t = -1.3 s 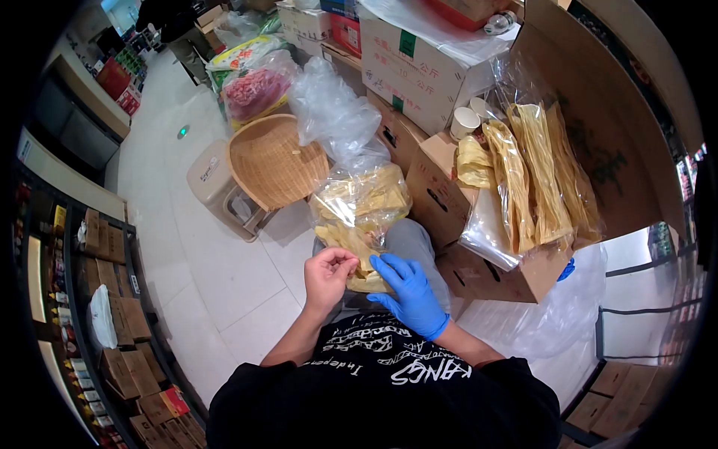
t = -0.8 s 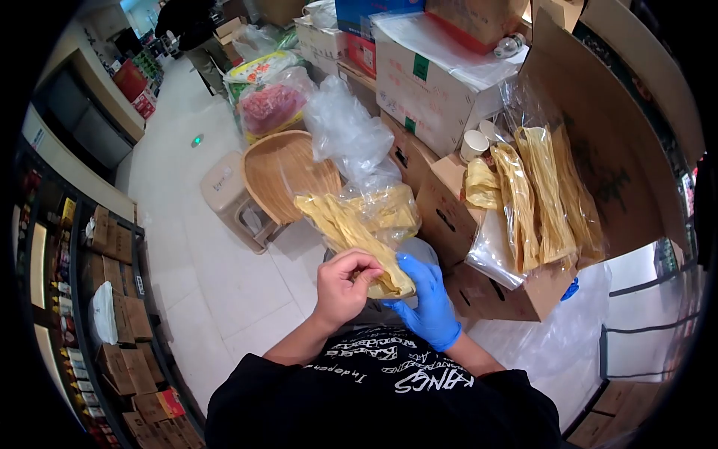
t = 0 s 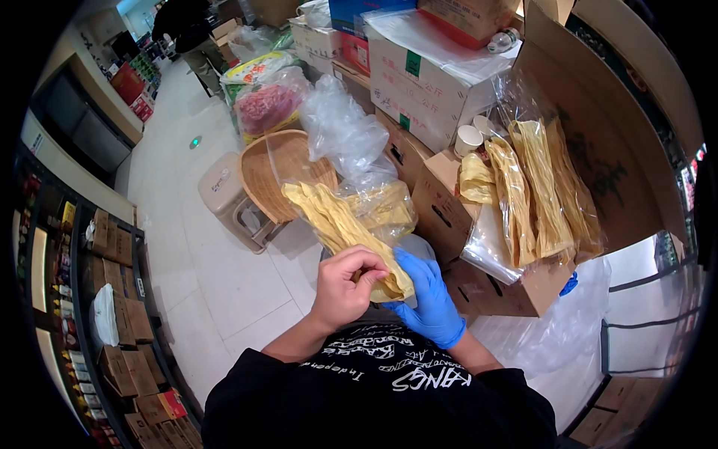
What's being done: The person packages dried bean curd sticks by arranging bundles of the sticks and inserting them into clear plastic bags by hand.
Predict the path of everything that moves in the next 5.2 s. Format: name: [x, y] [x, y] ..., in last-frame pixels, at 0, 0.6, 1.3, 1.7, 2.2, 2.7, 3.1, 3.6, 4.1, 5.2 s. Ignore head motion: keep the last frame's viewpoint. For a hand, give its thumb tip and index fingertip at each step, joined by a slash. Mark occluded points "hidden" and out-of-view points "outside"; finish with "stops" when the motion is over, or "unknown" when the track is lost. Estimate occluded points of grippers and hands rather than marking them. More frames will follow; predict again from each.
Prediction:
clear bag of dried bean curd sticks: [348, 235] [349, 233] [351, 210] [348, 243] [343, 200] [355, 161] [342, 167] [349, 171] [355, 174] [341, 179]
left hand: [380, 269]/[380, 268] [381, 279]/[386, 276] [444, 251]/[452, 244] [266, 231]/[280, 211] [299, 173]/[291, 149] [348, 160]/[344, 109] [289, 156]/[317, 95] [296, 131]/[303, 95] [300, 135]/[306, 98] [302, 155]/[303, 119]
right hand: [392, 301]/[401, 253] [398, 305]/[402, 260] [424, 276]/[437, 247] [430, 276]/[422, 260] [414, 289]/[418, 246] [413, 281]/[418, 231] [419, 285]/[430, 233] [429, 271]/[443, 224] [439, 256]/[452, 218] [435, 250]/[435, 218]

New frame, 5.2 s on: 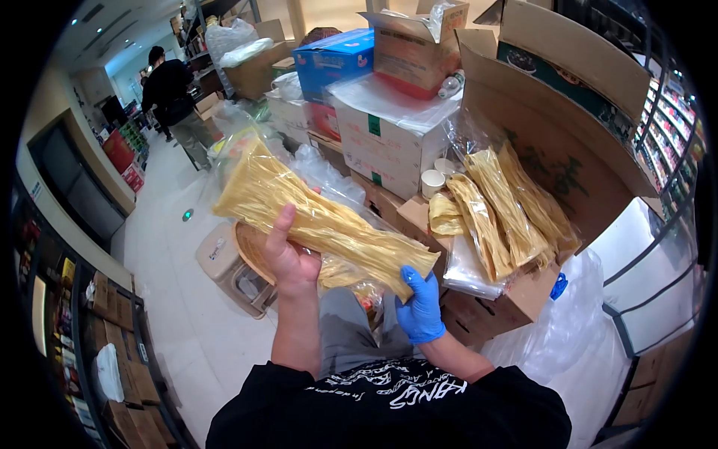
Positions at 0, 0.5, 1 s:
clear bag of dried bean curd sticks: [320, 224] [318, 206] [327, 200]
left hand: [289, 207]/[287, 182] [330, 213]/[308, 187] [363, 220]/[342, 191]

